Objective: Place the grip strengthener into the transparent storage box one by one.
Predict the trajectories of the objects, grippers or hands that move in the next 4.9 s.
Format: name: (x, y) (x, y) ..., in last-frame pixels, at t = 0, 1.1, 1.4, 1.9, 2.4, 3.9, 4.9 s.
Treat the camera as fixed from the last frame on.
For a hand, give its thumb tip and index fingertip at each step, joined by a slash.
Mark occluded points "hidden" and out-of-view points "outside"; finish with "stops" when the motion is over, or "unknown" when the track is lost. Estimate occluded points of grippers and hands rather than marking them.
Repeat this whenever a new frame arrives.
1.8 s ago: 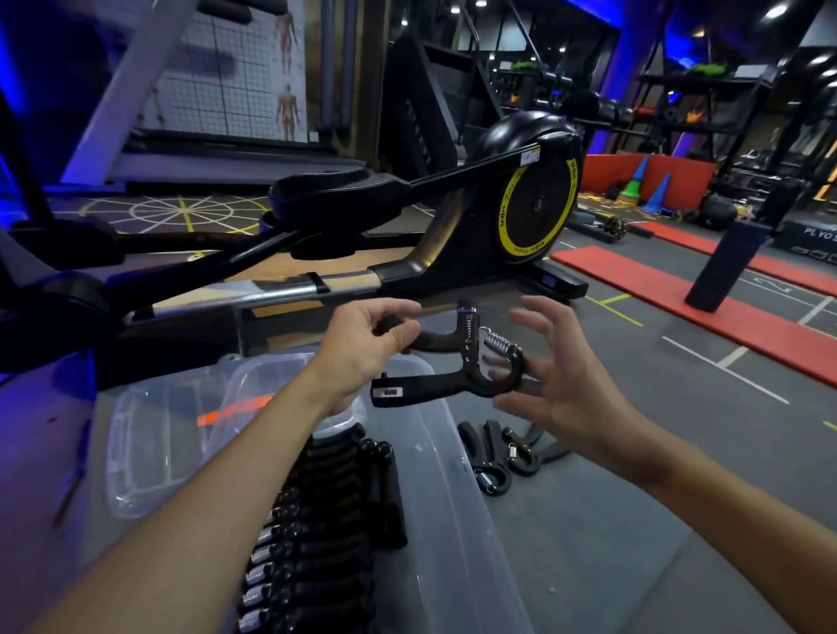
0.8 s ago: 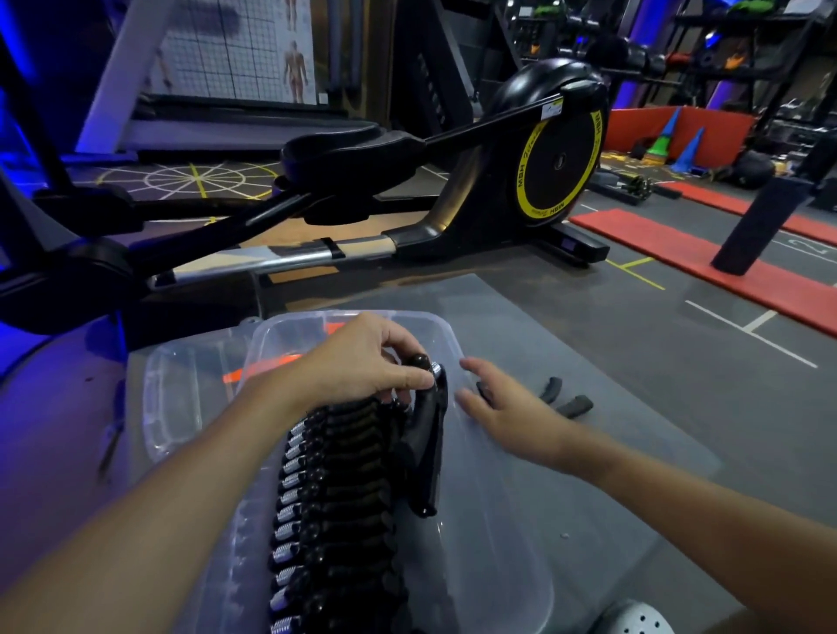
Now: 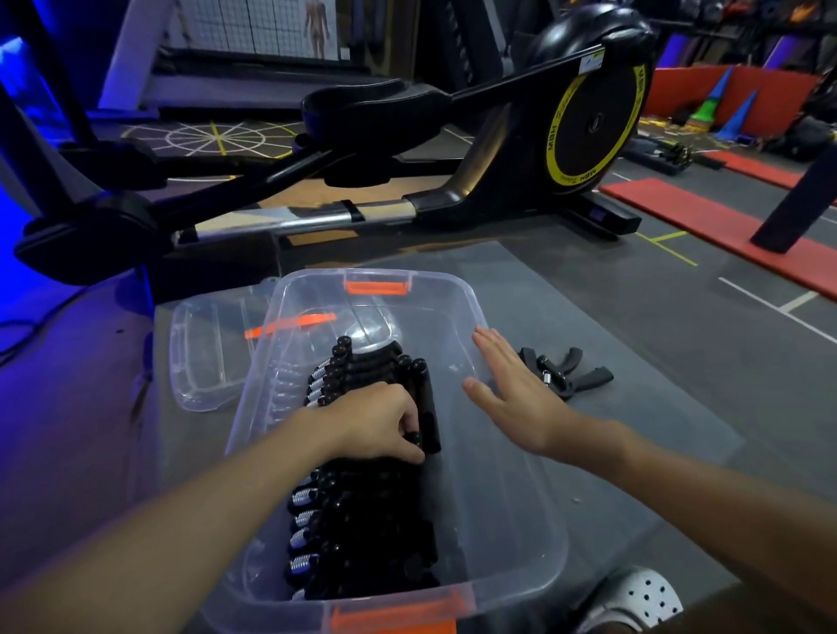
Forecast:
black grip strengthener: (564, 376) (564, 376) (564, 376) (573, 371) (567, 377) (471, 326) (447, 458)
left hand: (427, 456)/(406, 438) (417, 463)/(410, 448) (444, 431)/(435, 416) (532, 375)/(516, 336) (531, 376)/(520, 336) (425, 313)/(445, 281) (463, 415)/(439, 401)
right hand: (465, 378)/(473, 329) (466, 379)/(474, 329) (480, 365)/(480, 328) (554, 380)/(563, 373) (544, 396)/(562, 375) (511, 321)/(489, 280) (467, 392)/(473, 343)

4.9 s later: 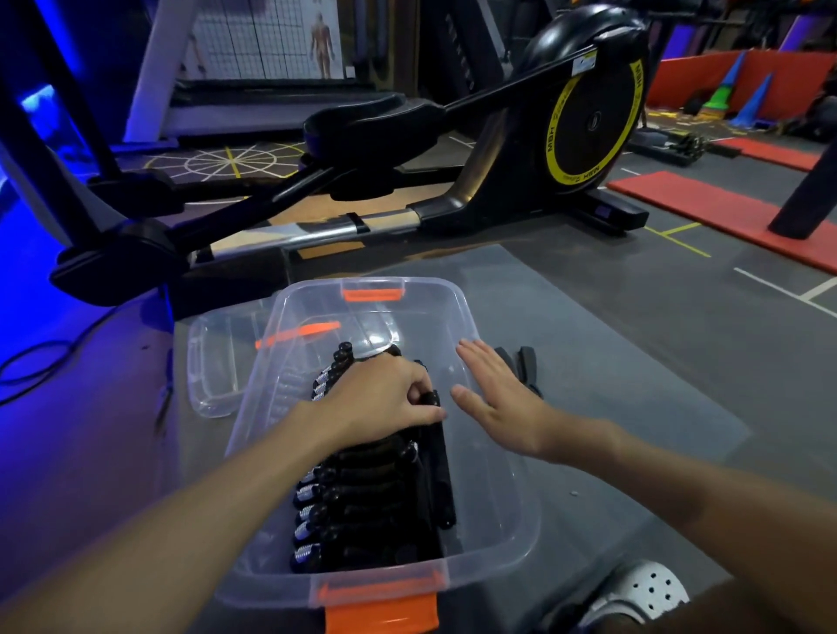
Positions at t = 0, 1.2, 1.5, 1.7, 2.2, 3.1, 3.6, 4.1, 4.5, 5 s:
black grip strengthener: (435, 451) (437, 490) (435, 491) (435, 491) (435, 491) (435, 491) (435, 491) (435, 491) hidden hidden
black grip strengthener: (522, 371) (522, 371) (522, 371) (522, 371) (511, 377) (515, 293) (417, 316) (374, 335) (386, 407) (382, 421)
left hand: (448, 409)/(427, 397) (438, 465)/(428, 444) (468, 411)/(455, 400) (494, 360)/(488, 338) (502, 372)/(494, 332) (474, 326)/(487, 284) (402, 325)/(408, 300) (347, 307)/(349, 314) (316, 351)/(319, 356) (309, 351)/(316, 364)
right hand: (452, 387)/(459, 342) (451, 392)/(456, 342) (482, 360)/(479, 338) (521, 371)/(530, 353) (503, 401)/(517, 380) (514, 332)/(514, 315) (435, 333)/(432, 315) (388, 348)/(406, 288) (398, 409)/(397, 369) (378, 451)/(395, 387)

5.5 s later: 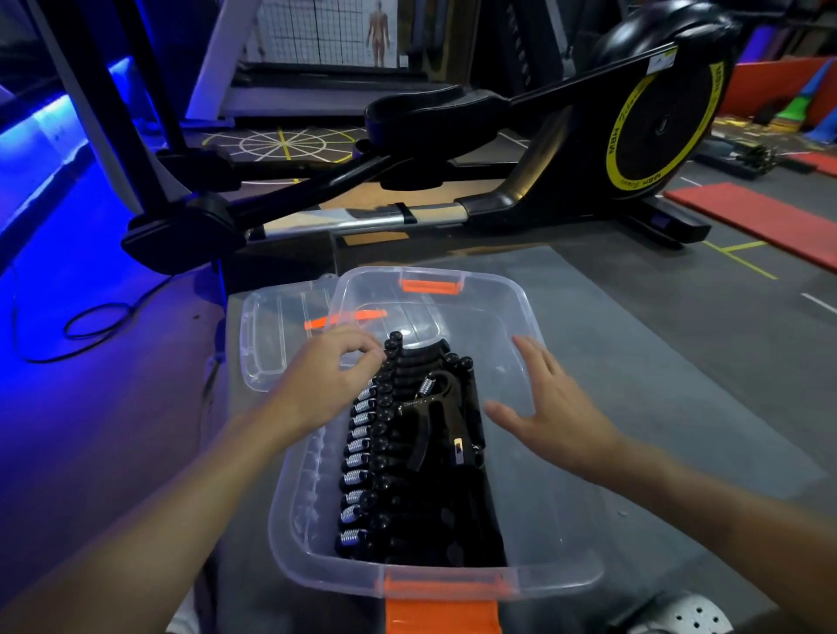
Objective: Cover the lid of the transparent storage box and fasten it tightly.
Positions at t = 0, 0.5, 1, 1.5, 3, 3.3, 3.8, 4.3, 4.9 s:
clear lid with orange handle: (344, 327) (344, 327) (339, 321) (341, 324) (432, 377) (444, 383) (446, 402) (444, 389) (418, 327)
transparent storage box with orange latches: (435, 438) (435, 438) (435, 438) (435, 438) (435, 438) (435, 438) (435, 438) (435, 438) (414, 383)
left hand: (382, 352)/(388, 364) (374, 343)/(391, 351) (257, 382)/(253, 368) (276, 385)/(271, 368) (384, 400)/(383, 367) (394, 429)/(388, 393) (399, 501)/(385, 432) (376, 466)/(380, 422) (290, 323)/(292, 311)
right hand: (485, 399)/(514, 331) (486, 403)/(514, 326) (288, 323)/(307, 288) (288, 326)/(304, 293) (540, 343)/(550, 337) (537, 355)/(528, 346) (543, 372)/(535, 343) (536, 366)/(546, 340) (500, 347)/(533, 338)

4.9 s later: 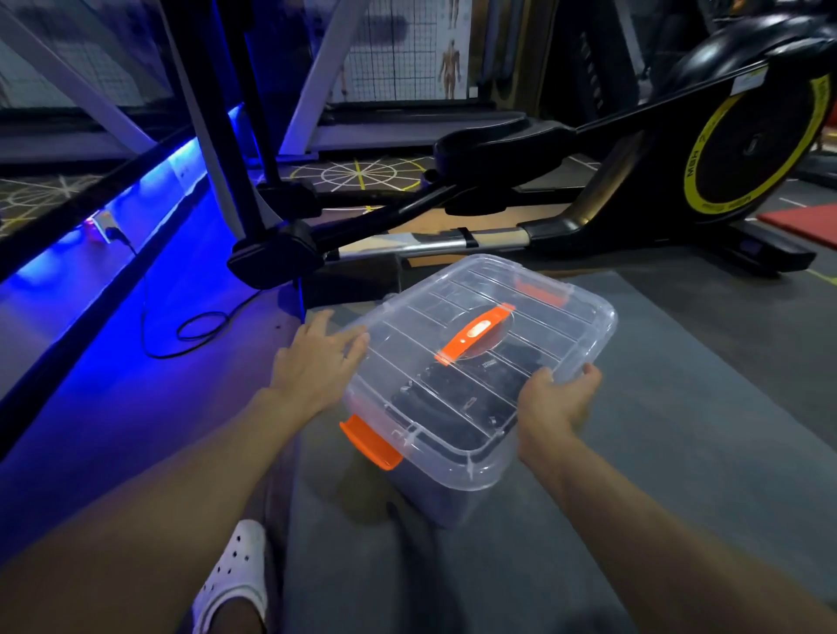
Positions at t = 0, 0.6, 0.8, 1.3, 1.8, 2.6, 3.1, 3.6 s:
clear lid with orange handle: (473, 346) (476, 348) (474, 344) (476, 334) (478, 332) (478, 317) (485, 321) (485, 321)
transparent storage box with orange latches: (467, 399) (471, 400) (468, 391) (480, 384) (482, 381) (474, 368) stops
left hand: (361, 336)/(362, 326) (405, 401)/(356, 372) (389, 390)/(350, 360) (375, 344)/(347, 322) (367, 361)/(363, 358) (382, 321)/(356, 324) (407, 328)/(355, 303) (415, 318)/(380, 297)
right hand: (553, 371)/(587, 364) (529, 342)/(525, 364) (524, 363)/(531, 371) (485, 379)/(509, 392) (491, 375)/(509, 381) (571, 310)/(611, 293) (587, 308)/(603, 319) (585, 330)/(615, 304)

